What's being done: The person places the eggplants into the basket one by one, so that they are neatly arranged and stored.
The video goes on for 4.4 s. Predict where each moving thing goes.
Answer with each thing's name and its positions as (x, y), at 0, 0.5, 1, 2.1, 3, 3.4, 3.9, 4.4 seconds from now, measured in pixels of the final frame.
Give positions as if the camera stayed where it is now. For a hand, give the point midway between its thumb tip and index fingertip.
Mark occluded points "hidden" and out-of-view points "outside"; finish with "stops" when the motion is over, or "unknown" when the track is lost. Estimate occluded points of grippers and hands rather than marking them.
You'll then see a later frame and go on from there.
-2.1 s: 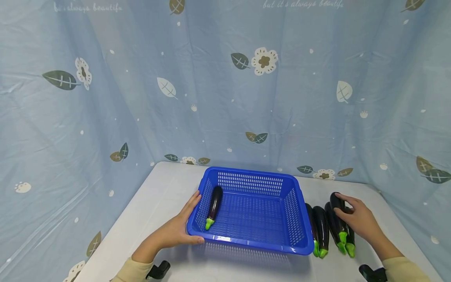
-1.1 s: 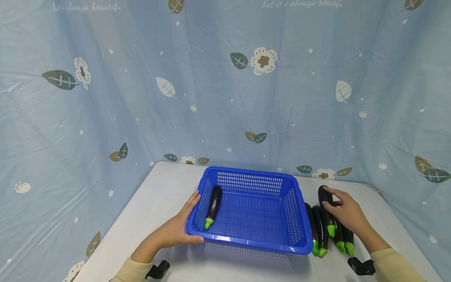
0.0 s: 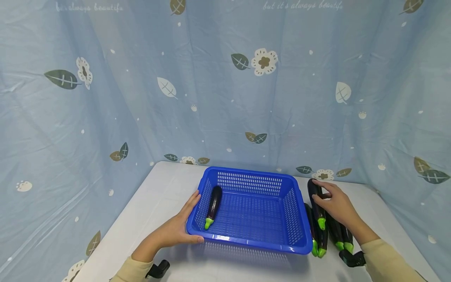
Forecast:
dark purple eggplant with green stem: (316, 202) (311, 199) (306, 197) (292, 191) (278, 191) (272, 192) (264, 195) (255, 197)
right hand: (314, 190) (309, 186) (303, 184) (288, 179) (274, 178) (267, 180) (258, 183) (249, 185)

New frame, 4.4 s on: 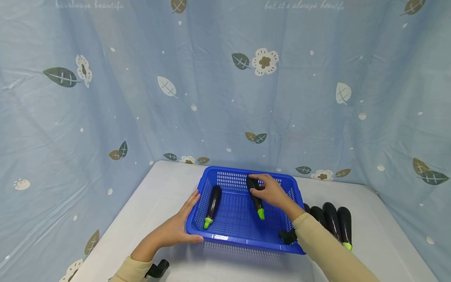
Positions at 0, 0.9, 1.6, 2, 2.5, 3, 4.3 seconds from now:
dark purple eggplant with green stem: (255, 197) (242, 201) (235, 203) (232, 205) (227, 207) stops
right hand: (249, 185) (234, 189) (227, 193) (224, 196) (222, 198) (223, 197) (233, 195)

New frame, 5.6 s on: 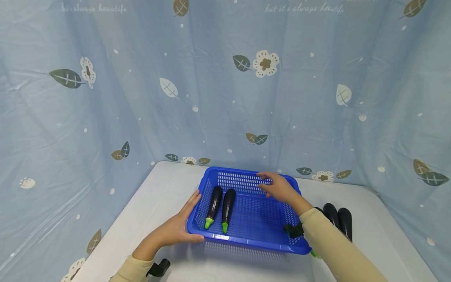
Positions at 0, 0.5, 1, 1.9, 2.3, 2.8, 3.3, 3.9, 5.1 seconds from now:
right hand: (257, 182) (269, 179) (279, 176) (296, 180) (302, 184) (310, 192) (317, 197) (326, 201) (346, 213)

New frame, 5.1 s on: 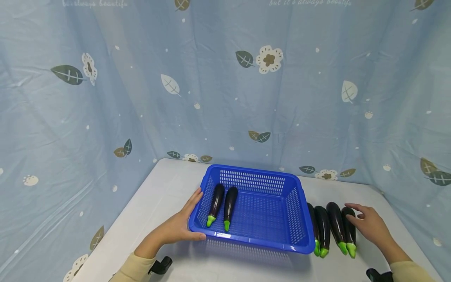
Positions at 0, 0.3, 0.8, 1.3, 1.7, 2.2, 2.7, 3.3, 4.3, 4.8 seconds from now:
dark purple eggplant with pale green stem: (350, 230) (350, 230) (350, 230) (349, 229) (350, 228) (351, 226) (349, 223) (344, 219) (331, 215) (325, 212)
right hand: (350, 213) (349, 215) (347, 216) (347, 216) (349, 215) (349, 213) (347, 208) (343, 204) (328, 201) (322, 198)

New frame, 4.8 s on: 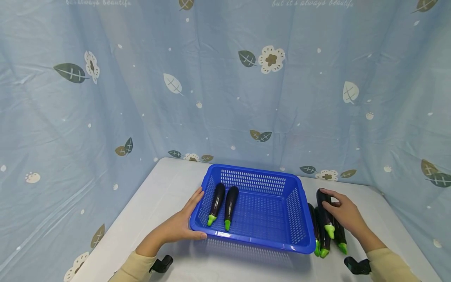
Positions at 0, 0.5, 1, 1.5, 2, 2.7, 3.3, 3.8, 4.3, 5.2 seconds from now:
dark purple eggplant with pale green stem: (326, 212) (321, 209) (318, 205) (313, 200) (303, 197) (289, 192) (277, 195) (263, 199) (255, 202) (243, 208)
right hand: (323, 198) (318, 195) (316, 190) (310, 186) (299, 182) (284, 178) (270, 180) (257, 186) (247, 190) (238, 199)

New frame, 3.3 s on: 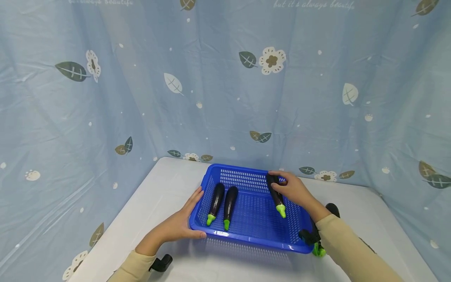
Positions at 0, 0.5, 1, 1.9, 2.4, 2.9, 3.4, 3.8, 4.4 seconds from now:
dark purple eggplant with pale green stem: (276, 195) (263, 199) (254, 202) (243, 208) stops
right hand: (270, 180) (256, 186) (247, 190) (237, 199) (237, 199) (241, 198) (247, 193) (255, 191) (266, 187)

